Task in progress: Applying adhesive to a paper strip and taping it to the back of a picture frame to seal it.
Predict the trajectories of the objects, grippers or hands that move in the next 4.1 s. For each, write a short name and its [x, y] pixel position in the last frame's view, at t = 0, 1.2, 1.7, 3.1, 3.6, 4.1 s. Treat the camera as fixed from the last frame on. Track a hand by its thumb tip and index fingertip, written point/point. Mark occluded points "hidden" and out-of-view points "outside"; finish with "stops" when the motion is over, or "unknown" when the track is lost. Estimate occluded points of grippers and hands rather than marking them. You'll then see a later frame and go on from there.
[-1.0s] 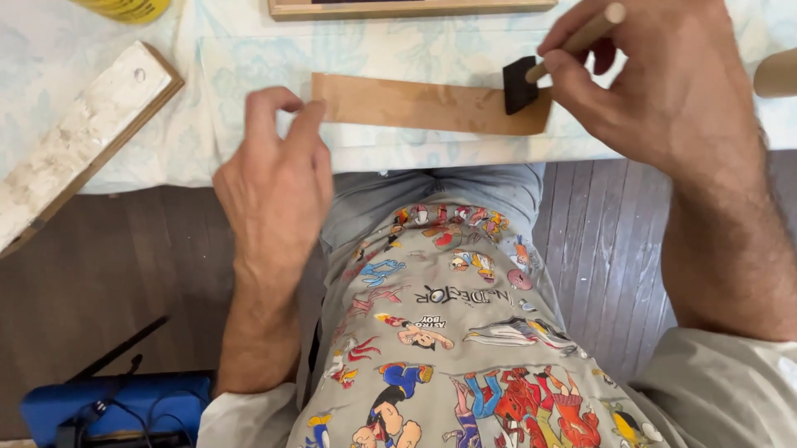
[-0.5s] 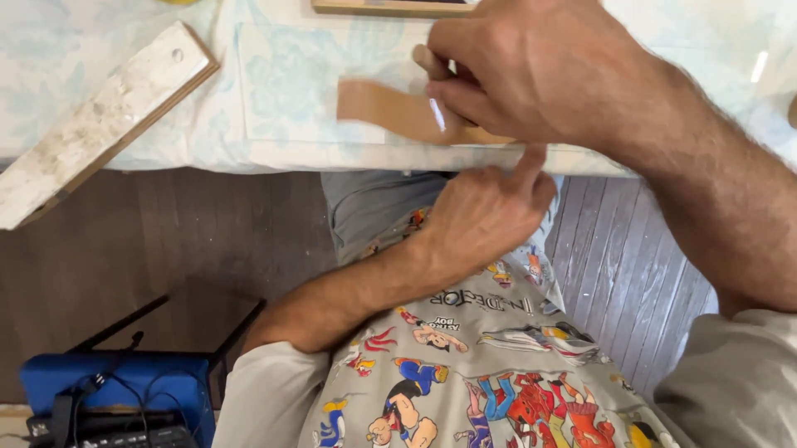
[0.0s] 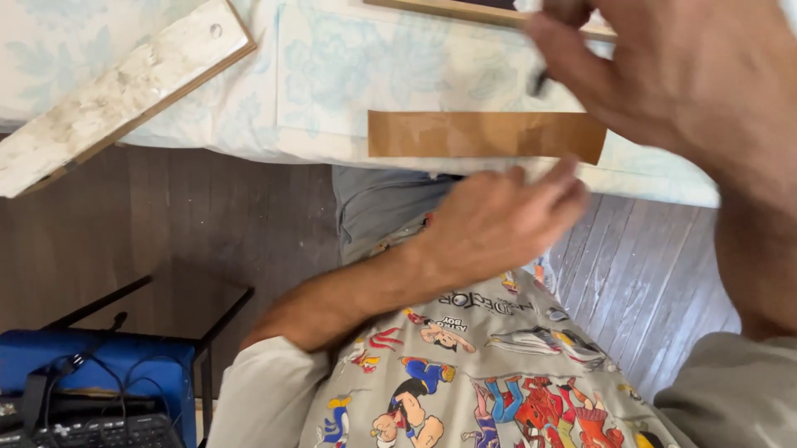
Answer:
foam brush with wooden handle: hidden [589, 114] [369, 84] hidden hidden hidden
brown paper strip: [487, 134] [487, 130] [479, 139] [463, 134] stops
left hand: [556, 199]/[563, 179] [515, 208]/[520, 201] [528, 197]/[530, 200] [472, 234]/[461, 240] [385, 186]/[401, 172] [331, 96]/[347, 91]

